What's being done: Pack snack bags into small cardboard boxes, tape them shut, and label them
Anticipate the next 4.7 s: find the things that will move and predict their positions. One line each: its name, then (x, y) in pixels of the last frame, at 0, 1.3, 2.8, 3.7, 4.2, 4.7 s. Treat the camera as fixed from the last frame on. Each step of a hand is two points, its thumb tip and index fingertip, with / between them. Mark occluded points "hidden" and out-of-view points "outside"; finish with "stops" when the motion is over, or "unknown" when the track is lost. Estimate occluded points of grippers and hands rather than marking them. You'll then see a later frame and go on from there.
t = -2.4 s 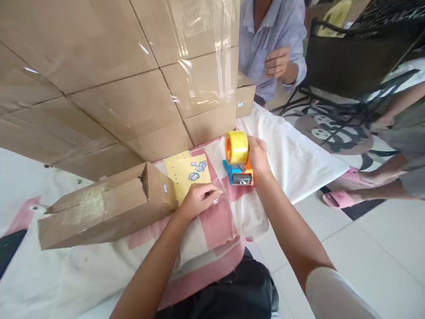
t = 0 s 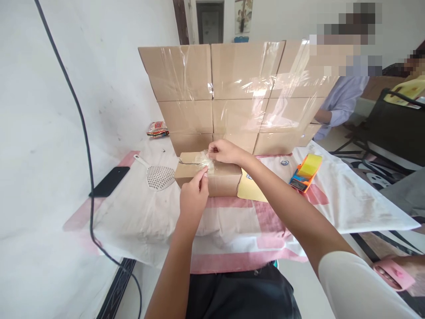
small cardboard box: (209, 175) (209, 175) (209, 175) (209, 175) (201, 167) (199, 169)
strip of clear tape: (208, 165) (196, 163) stops
small blue and white sticker: hidden (250, 176) (222, 143) (237, 170) (232, 180) (231, 179)
left hand: (206, 177)/(209, 168) (263, 205)/(260, 208) (253, 194)/(251, 194) unknown
right hand: (210, 156)/(214, 158) (250, 180)/(249, 178) (226, 146)/(225, 149) (236, 174)/(237, 170) (233, 186)/(236, 181) (231, 182)/(233, 173)

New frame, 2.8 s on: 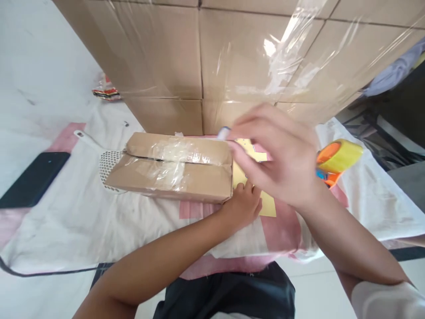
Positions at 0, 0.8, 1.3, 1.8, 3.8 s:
small cardboard box: (171, 167) (171, 167) (171, 164) (169, 167) outside
small blue and white sticker: (224, 134) (242, 167) (234, 186) (232, 185) hidden
right hand: (234, 142)/(230, 148) (240, 174)/(242, 168) (235, 195)/(241, 190) (232, 188)/(236, 175) (398, 197)/outside

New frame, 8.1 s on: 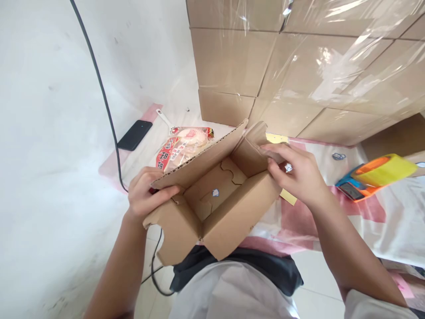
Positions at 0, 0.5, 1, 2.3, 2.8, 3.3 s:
small cardboard box: (214, 193) (223, 183) (220, 189) (225, 173) (223, 170) (224, 166)
right hand: (268, 164)/(259, 152) (277, 155)/(272, 143) (274, 152)/(271, 144) (274, 168)/(261, 160) (282, 164)/(266, 162) (290, 167)/(270, 159)

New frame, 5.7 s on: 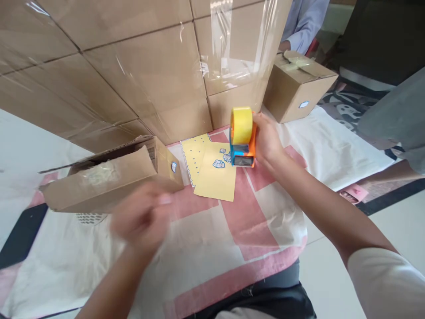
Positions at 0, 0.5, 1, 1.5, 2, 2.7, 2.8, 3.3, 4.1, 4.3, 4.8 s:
orange and blue tape dispenser with yellow roll: (242, 137) (226, 128) (224, 134) (226, 132) (223, 133) (225, 133) (227, 133) (238, 127) (234, 132) (236, 132) hidden
left hand: (164, 190)/(161, 204) (225, 161)/(227, 170) (225, 162)/(226, 170) (217, 160)/(217, 168) (218, 161)/(214, 170) (218, 165)/(216, 173) (219, 167)/(217, 175) (220, 167)/(225, 175) (226, 164)/(227, 176) (225, 169)/(226, 183) (226, 177)/(226, 190)
right hand: (250, 110)/(254, 122) (239, 118)/(232, 128) (237, 122)/(233, 133) (239, 121)/(237, 132) (232, 127)/(231, 135) (236, 120)/(237, 134) (238, 116)/(239, 132) (254, 106)/(253, 125) (247, 112)/(249, 129) (250, 107)/(250, 127) unknown

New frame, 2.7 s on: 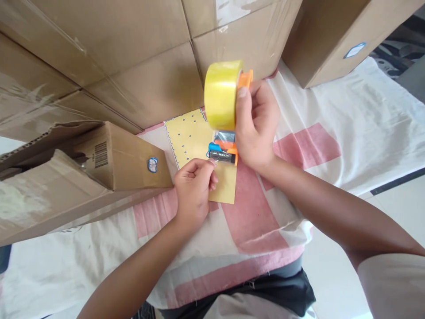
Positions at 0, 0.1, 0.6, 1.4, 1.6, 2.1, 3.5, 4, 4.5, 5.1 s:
orange and blue tape dispenser with yellow roll: (224, 111) (227, 110) (247, 98) (239, 108) (243, 106) hidden (255, 108) (249, 120) (295, 80) (273, 103)
strip of clear tape: hidden hidden hidden hidden (231, 159) (239, 160) (248, 151) (259, 153) (247, 144) (146, 214)
left hand: (215, 160)/(212, 173) (216, 163)/(214, 176) (218, 165)/(226, 174) (228, 161)/(229, 176) (226, 167)/(228, 187) (227, 177)/(227, 196) (252, 152)/(253, 160) (260, 155)/(266, 163) (250, 148)/(251, 147) (170, 216)/(177, 199)
right hand: (245, 82)/(245, 110) (250, 74)/(248, 108) (283, 50)/(273, 92) (266, 65)/(266, 102) (269, 55)/(265, 97) unknown

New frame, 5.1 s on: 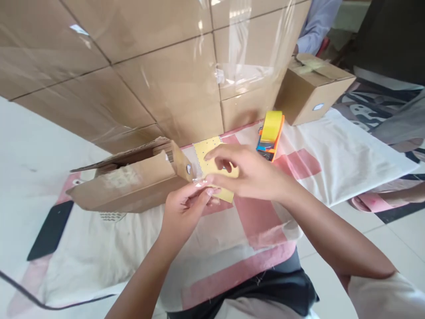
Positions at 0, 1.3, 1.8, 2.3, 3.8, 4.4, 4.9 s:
small cardboard box: (131, 179) (154, 180) (154, 180) (153, 180) (149, 181) (136, 181) (136, 181)
strip of clear tape: (205, 183) (116, 162) (126, 171) (126, 175) (131, 171) stops
left hand: (212, 190)/(214, 183) (141, 191)/(126, 171) (142, 192)/(134, 174) (141, 196)/(136, 178) (138, 202)/(141, 182) (215, 190)/(215, 185) (223, 176)/(221, 167)
right hand: (219, 166)/(222, 168) (118, 155)/(121, 158) (131, 163)/(135, 165) (118, 164)/(128, 167) (169, 127)/(173, 119) (230, 158)/(228, 161) (230, 165)/(225, 167)

